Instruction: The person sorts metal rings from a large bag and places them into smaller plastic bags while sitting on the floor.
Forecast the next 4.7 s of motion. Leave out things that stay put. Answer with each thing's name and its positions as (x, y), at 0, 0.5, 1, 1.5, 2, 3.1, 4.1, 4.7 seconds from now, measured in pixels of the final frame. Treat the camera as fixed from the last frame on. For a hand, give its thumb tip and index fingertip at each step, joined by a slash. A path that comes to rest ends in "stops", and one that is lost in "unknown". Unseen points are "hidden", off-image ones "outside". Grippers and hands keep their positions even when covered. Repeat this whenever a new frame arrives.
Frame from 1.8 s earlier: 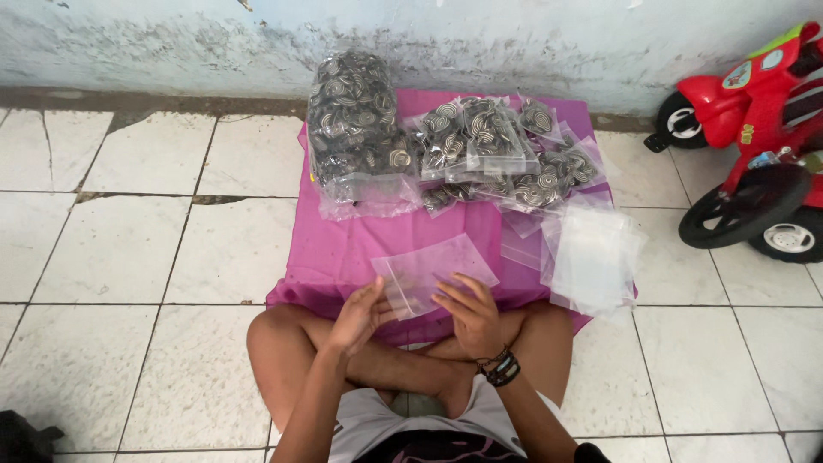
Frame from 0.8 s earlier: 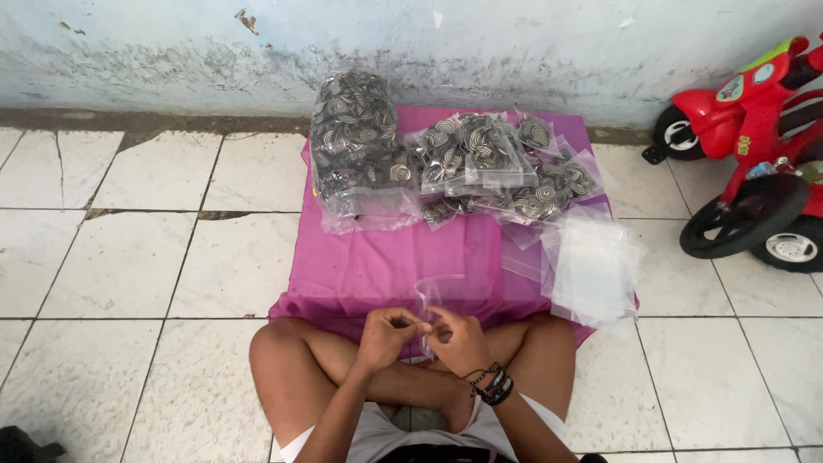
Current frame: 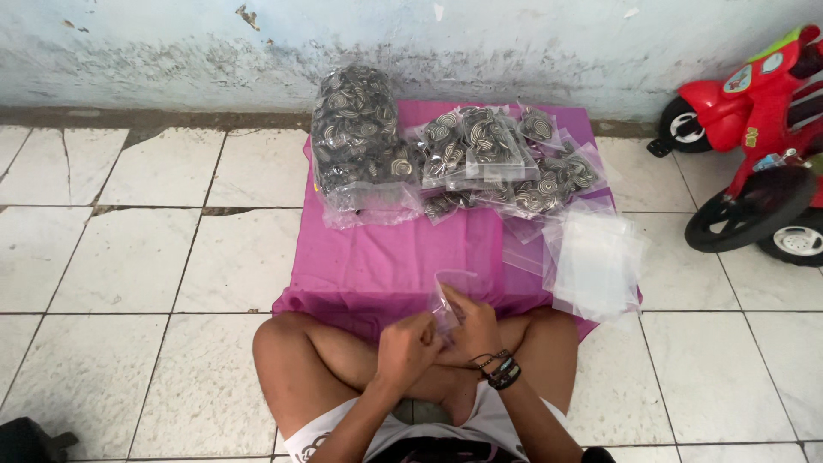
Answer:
small clear zip bag: (450, 302) (431, 306) (435, 300) (435, 284) (445, 294) (447, 293) (437, 309) (440, 307)
left hand: (430, 336)/(424, 338) (405, 288)/(390, 264) (408, 287)/(391, 269) (385, 274)/(379, 271) (387, 273)/(381, 273) (403, 283)/(394, 279) (392, 278)/(400, 275) (394, 290)/(387, 282)
right hand: (455, 320)/(439, 283) (447, 323)/(451, 325) (461, 301)/(457, 296) (488, 301)/(503, 306) (467, 314)/(464, 297) (448, 325)/(469, 276) (433, 339)/(444, 291) (442, 339)/(453, 290)

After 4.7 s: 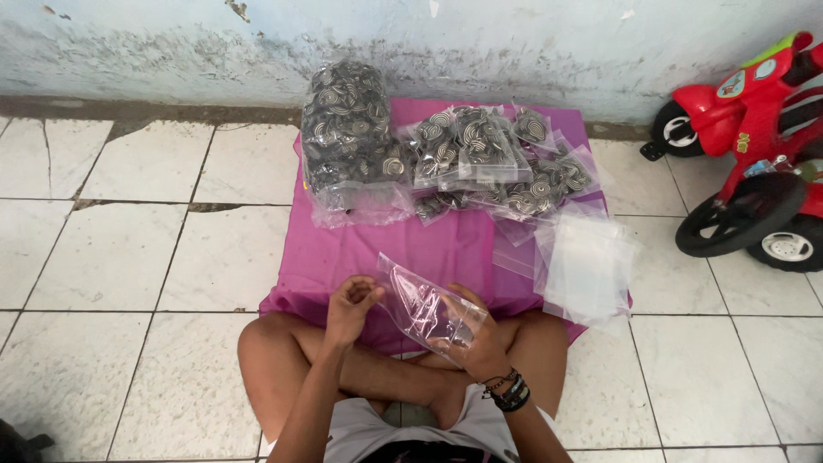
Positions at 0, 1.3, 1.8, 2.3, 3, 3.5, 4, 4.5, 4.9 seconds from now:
small clear zip bag: (428, 309) (438, 316) (444, 311) (444, 293) (449, 274) (443, 272) (451, 277) (448, 285) (433, 280)
left hand: (382, 290)/(376, 283) (385, 337)/(392, 298) (395, 327)/(396, 313) (401, 307)/(397, 297) (419, 315)/(415, 294) (416, 320)/(412, 292) (414, 317)/(414, 294) (408, 307)/(410, 302) (394, 303)/(393, 297)
right hand: (429, 342)/(442, 292) (451, 347)/(450, 291) (465, 313)/(455, 292) (480, 303)/(485, 274) (410, 303)/(416, 282) (410, 306)/(412, 289) (415, 312)/(413, 307) (420, 314)/(419, 313) (464, 284)/(481, 271)

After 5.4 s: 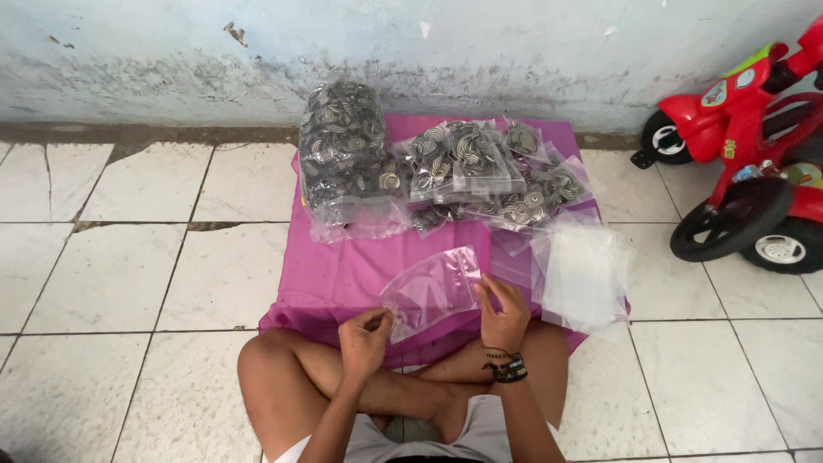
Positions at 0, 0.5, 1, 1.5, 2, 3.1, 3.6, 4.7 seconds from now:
small clear zip bag: (431, 292) (426, 290) (424, 291) (427, 291) (428, 295) (422, 299) (397, 298) (328, 316)
left hand: (391, 316)/(389, 310) (385, 316)/(385, 309) (385, 314)/(385, 308) (386, 315)/(388, 309) (384, 310)/(385, 302) (369, 296)/(370, 292) (344, 298)/(348, 302) (367, 316)/(343, 276)
right hand: (476, 286)/(482, 274) (466, 285)/(473, 275) (465, 293)/(467, 294) (459, 290)/(464, 291) (465, 290)/(463, 295) (467, 307)/(455, 327) (442, 299)/(428, 317) (390, 268)/(379, 279)

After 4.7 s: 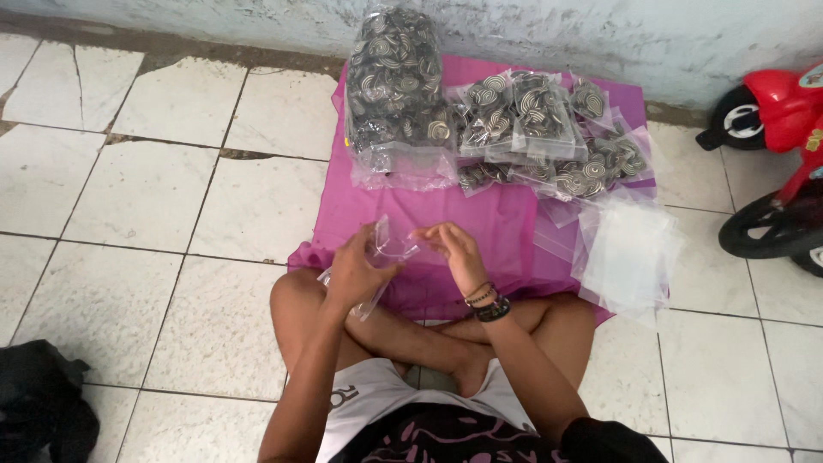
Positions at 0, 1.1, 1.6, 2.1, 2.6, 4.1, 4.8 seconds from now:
small clear zip bag: (368, 266) (366, 247) (407, 245) (404, 250) (397, 245) (389, 251) (395, 236)
spiral metal ring piece: hidden (410, 186) (458, 201) (446, 218) (423, 233) (413, 230) (416, 228)
left hand: (406, 272)/(386, 228) (402, 248)/(374, 196) (437, 255)/(412, 200) (434, 251)/(412, 202) (434, 248)/(410, 197) (430, 244)/(405, 199) (406, 198)/(406, 184)
right hand: (437, 226)/(423, 236) (418, 193)/(415, 187) (465, 205)/(460, 196) (450, 217)/(450, 207) (435, 215)/(431, 210) (402, 185)/(412, 189) (437, 176)/(438, 152)

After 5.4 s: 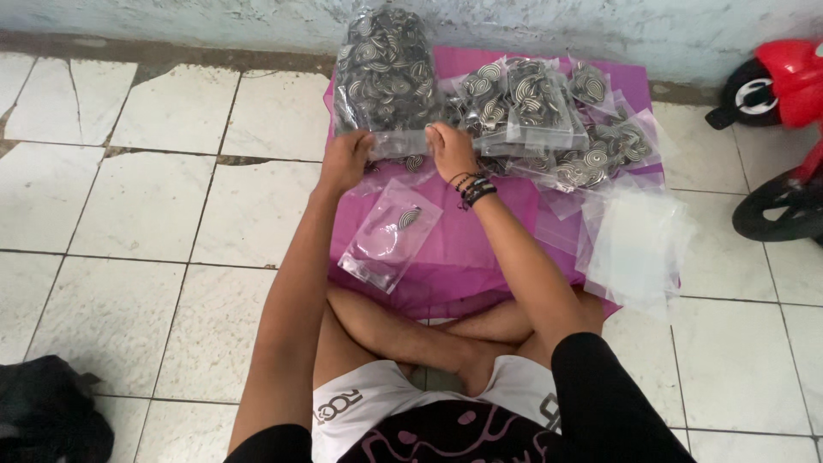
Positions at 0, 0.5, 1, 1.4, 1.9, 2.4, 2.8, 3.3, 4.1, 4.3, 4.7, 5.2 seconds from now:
small clear zip bag: (390, 237) (390, 237) (390, 237) (390, 237) (390, 237) (390, 237) (390, 237) (397, 252) (409, 254) (406, 251) (403, 260) (400, 257)
spiral metal ring piece: (409, 217) (409, 217) (409, 217) (409, 217) (409, 217) (409, 217) (409, 217) (408, 231) (419, 251) (415, 258) hidden hidden
left hand: (375, 138)/(377, 144) (371, 122)/(363, 120) (365, 108)/(360, 109) (361, 108)/(354, 110) (353, 190)/(345, 182) (364, 174)/(368, 162) (359, 192)/(370, 161) (421, 249)/(363, 206) (426, 263)/(384, 211) (420, 250)/(378, 206) (426, 273)/(373, 211) (428, 258)/(379, 203)
right hand: (425, 129)/(426, 141) (425, 153)/(442, 134) (446, 160)/(446, 155) (447, 155)/(451, 152) (450, 168)/(450, 157) (438, 169)/(430, 163) (443, 176)/(438, 152) (425, 199)/(423, 191) (413, 229)/(418, 230) (410, 227)/(416, 228) (415, 196)/(412, 183) (402, 177)/(407, 163)

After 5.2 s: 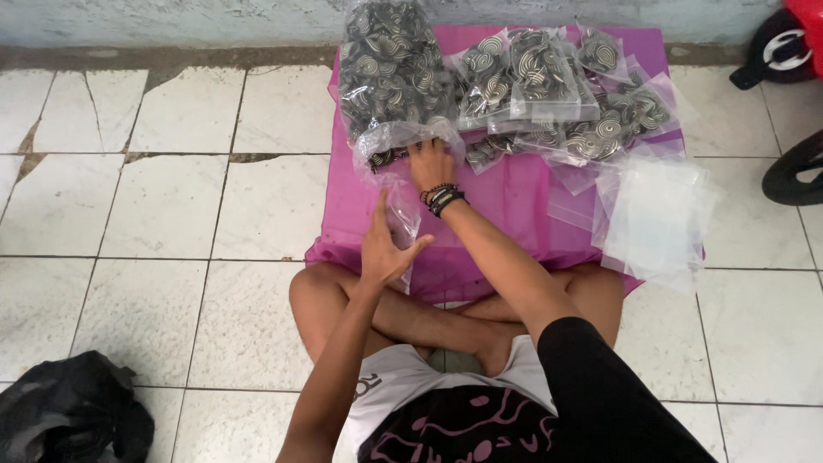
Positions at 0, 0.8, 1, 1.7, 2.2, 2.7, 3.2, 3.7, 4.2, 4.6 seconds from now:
small clear zip bag: (400, 234) (399, 253) (398, 257) (403, 254) (389, 233) (390, 237) (388, 240) (385, 249) (387, 246) (385, 233)
spiral metal ring piece: hidden (399, 234) (397, 233) (390, 233) (383, 207) (394, 211) (393, 215) (394, 221) (397, 219) hidden
left hand: (437, 238)/(385, 185) (393, 251)/(407, 203) (388, 246)/(408, 214) (426, 235)/(409, 223) (404, 213)/(402, 213) (410, 227)/(403, 230) (415, 225)/(409, 225) (420, 233)/(413, 229) (408, 224)/(412, 230) (416, 228)/(393, 193)
right hand: (408, 158)/(413, 144) (404, 155)/(409, 151) (409, 152)/(409, 149) (414, 153)/(408, 146) (412, 158)/(405, 145) (410, 156)/(409, 144) (407, 161)/(412, 153) (419, 168)/(420, 168) (405, 164)/(418, 140) (416, 168)/(418, 144)

